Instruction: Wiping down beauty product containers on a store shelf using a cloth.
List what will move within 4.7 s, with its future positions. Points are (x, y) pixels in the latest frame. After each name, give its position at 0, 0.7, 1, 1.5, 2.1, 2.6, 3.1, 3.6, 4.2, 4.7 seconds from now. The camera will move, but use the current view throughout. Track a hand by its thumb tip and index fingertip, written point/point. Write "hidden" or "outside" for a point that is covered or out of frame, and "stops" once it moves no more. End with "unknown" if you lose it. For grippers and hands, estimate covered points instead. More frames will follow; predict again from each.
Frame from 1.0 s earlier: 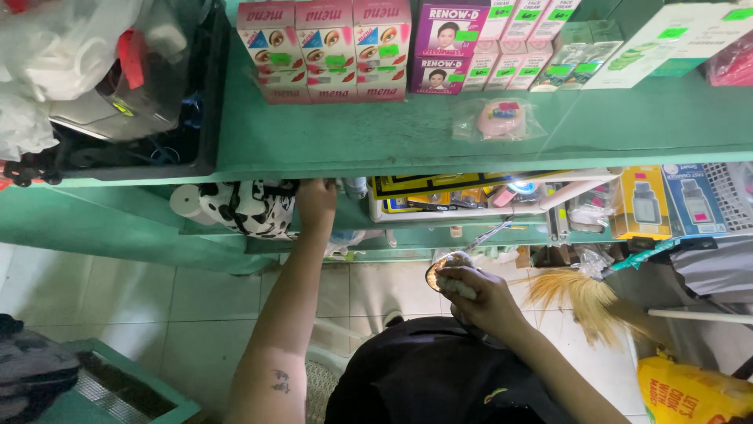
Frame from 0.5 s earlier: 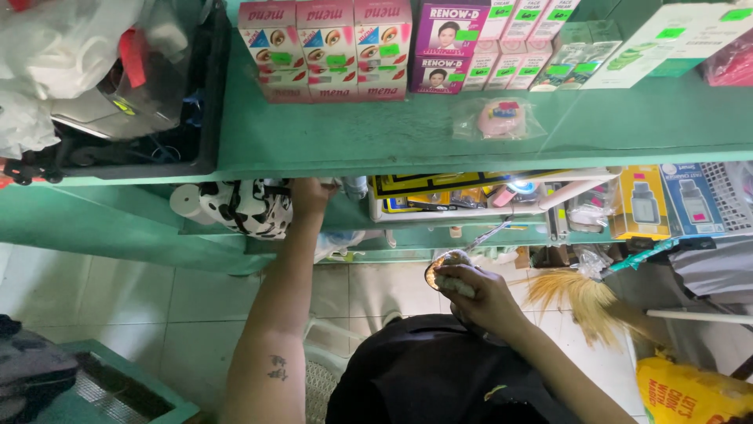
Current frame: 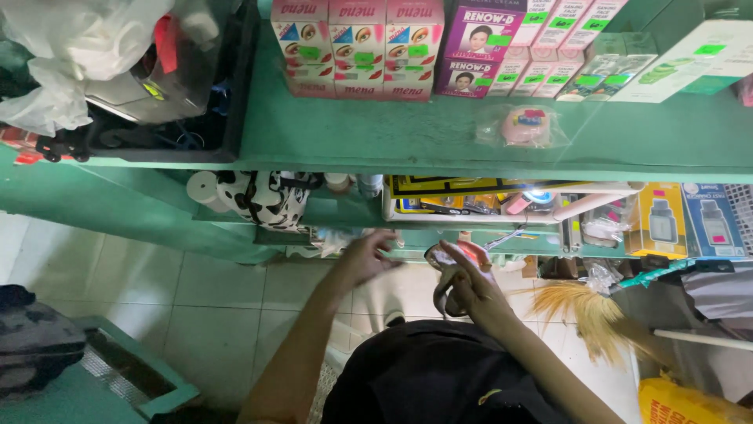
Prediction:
gray cleaning cloth: (449, 289) (331, 208) (392, 277) (493, 284) (526, 284) (517, 283) (520, 281) (504, 289) (543, 305) (575, 285)
small pink LED lamp: (529, 200) (529, 200) (529, 200) (529, 200) (529, 200) (529, 200) (520, 196) (521, 191) (516, 187) (577, 205)
left hand: (397, 261)/(396, 236) (341, 198)/(344, 211) (409, 247)/(401, 240) (451, 192)/(438, 173) (469, 167)/(451, 152) (525, 198)/(510, 166) (546, 205)/(512, 172) (473, 188)/(453, 174) (518, 193)/(513, 186) (565, 219)/(565, 207)
right hand: (454, 278)/(446, 249) (446, 280)/(437, 258) (430, 294)/(431, 261) (510, 275)/(512, 269) (539, 277)/(532, 261) (525, 263)/(516, 265) (527, 261)/(519, 262) (511, 266)/(505, 263) (553, 277)/(545, 277) (572, 259)/(586, 231)

